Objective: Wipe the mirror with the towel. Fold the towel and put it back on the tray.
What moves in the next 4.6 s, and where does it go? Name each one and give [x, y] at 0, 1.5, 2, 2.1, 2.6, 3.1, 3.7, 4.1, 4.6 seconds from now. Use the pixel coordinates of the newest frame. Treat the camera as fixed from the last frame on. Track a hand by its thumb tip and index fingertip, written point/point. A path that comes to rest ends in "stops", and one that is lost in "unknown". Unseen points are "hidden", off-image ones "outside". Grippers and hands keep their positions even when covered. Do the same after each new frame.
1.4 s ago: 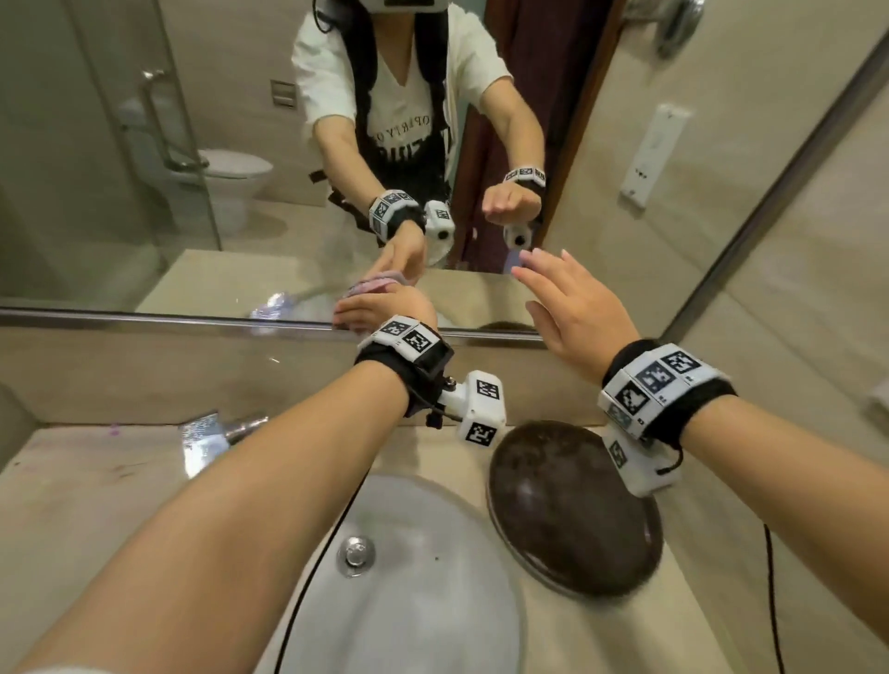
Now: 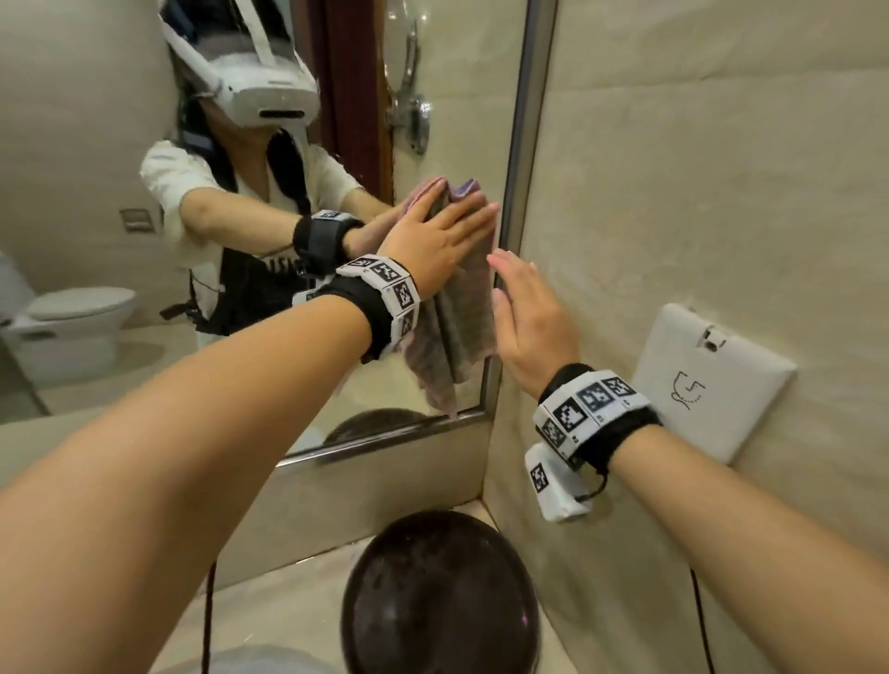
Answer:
pink and green striped towel: [456, 306] [342, 11] outside outside outside outside [5, 406] [297, 530] outside
left hand: [460, 272]/[478, 231] outside outside outside outside outside outside [156, 491]/[146, 483] [396, 661]/[405, 641]
right hand: [495, 290]/[489, 256] outside outside outside outside outside [105, 265]/[98, 269] [421, 404]/[406, 403] [571, 592]/[557, 586]

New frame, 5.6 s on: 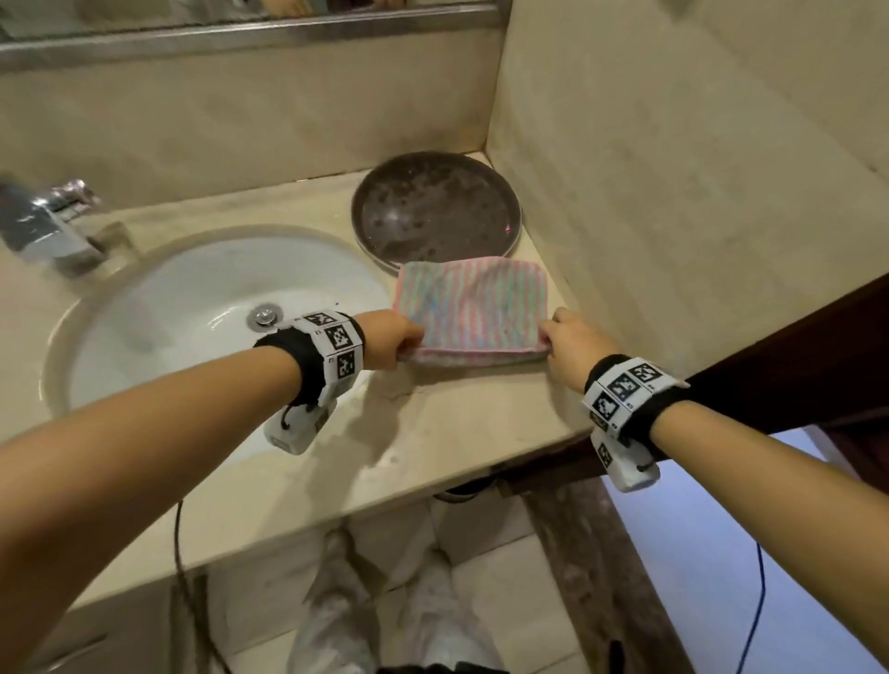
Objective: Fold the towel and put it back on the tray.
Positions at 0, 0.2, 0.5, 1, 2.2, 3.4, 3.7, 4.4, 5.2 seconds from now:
pink and green striped towel: [472, 308] [473, 314] [470, 361] [471, 335] [497, 344] [423, 314] [423, 325] [396, 262] [435, 223]
left hand: [391, 357]/[404, 351] [405, 380]/[403, 363] [394, 420]/[398, 402] [393, 296]/[395, 295] [542, 316]/[560, 316] [379, 287]/[394, 289] [368, 289]/[387, 294] [309, 224]/[329, 227] [320, 222]/[331, 223]
right hand: [559, 345]/[546, 344] [555, 356]/[546, 365] [553, 390]/[546, 395] [554, 298]/[549, 300] [547, 347]/[561, 371] [397, 321]/[400, 331] [458, 314]/[482, 319] [393, 237]/[410, 240] [454, 214]/[458, 211]

